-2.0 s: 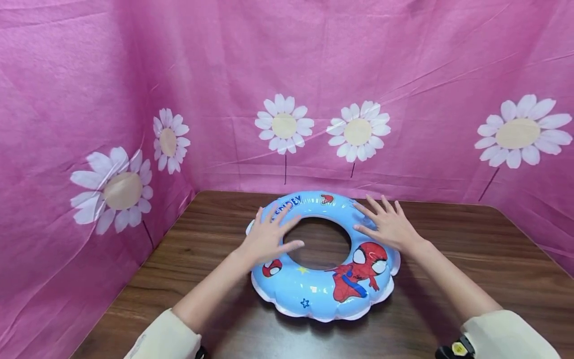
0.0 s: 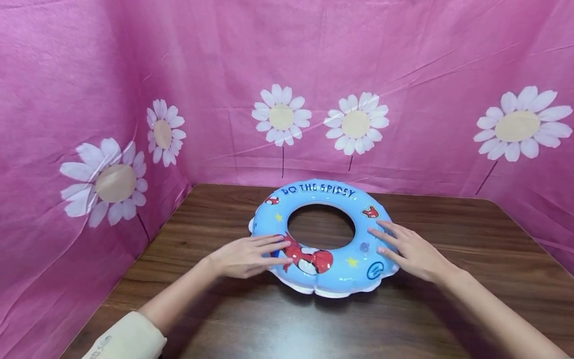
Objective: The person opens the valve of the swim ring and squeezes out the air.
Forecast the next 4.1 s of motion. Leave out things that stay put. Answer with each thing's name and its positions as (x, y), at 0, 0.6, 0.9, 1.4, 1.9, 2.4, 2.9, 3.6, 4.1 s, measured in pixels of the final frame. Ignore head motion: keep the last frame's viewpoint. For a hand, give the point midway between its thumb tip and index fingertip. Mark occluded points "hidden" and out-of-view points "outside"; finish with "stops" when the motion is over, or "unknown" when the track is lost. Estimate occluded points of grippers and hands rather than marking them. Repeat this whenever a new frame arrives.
left hand: (286, 268) (334, 266) (317, 267) (313, 271) (315, 273) (315, 273) (315, 273) (314, 274) (312, 255)
right hand: (382, 244) (371, 237) (365, 247) (354, 246) (335, 244) (336, 251) (340, 256) (347, 256) (355, 228)

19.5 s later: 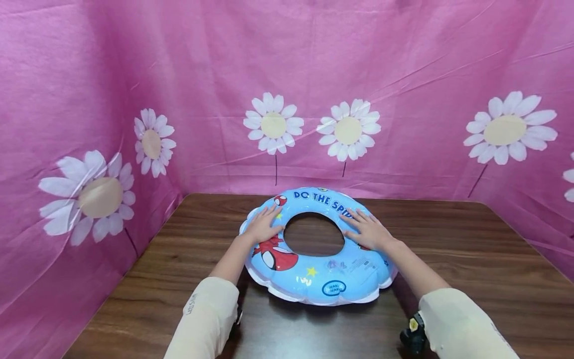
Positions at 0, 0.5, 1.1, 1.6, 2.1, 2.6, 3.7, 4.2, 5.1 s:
blue Spider-Man swim ring: (317, 244) (321, 251) (321, 250) (321, 250) (321, 250) (322, 251) (311, 250) (309, 252) (312, 260)
left hand: (287, 217) (291, 223) (317, 283) (318, 287) unknown
right hand: (349, 225) (360, 226) (349, 283) (346, 285) (345, 285) (344, 285) (353, 270) (345, 257) (353, 247)

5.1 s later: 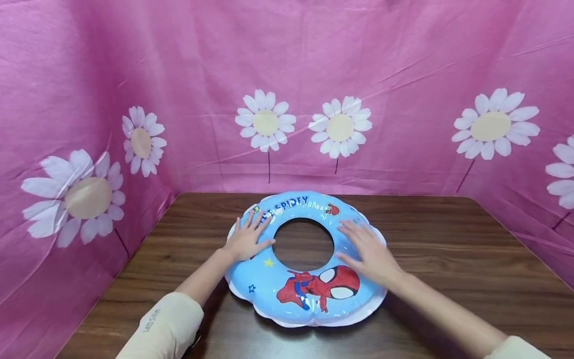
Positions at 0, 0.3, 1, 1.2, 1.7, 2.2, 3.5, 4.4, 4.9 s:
left hand: (277, 230) (274, 238) (279, 209) (279, 213) (276, 219) (284, 215) (291, 217) (291, 219) unknown
right hand: (345, 243) (342, 256) (354, 227) (352, 226) (354, 228) (352, 219) (343, 221) stops

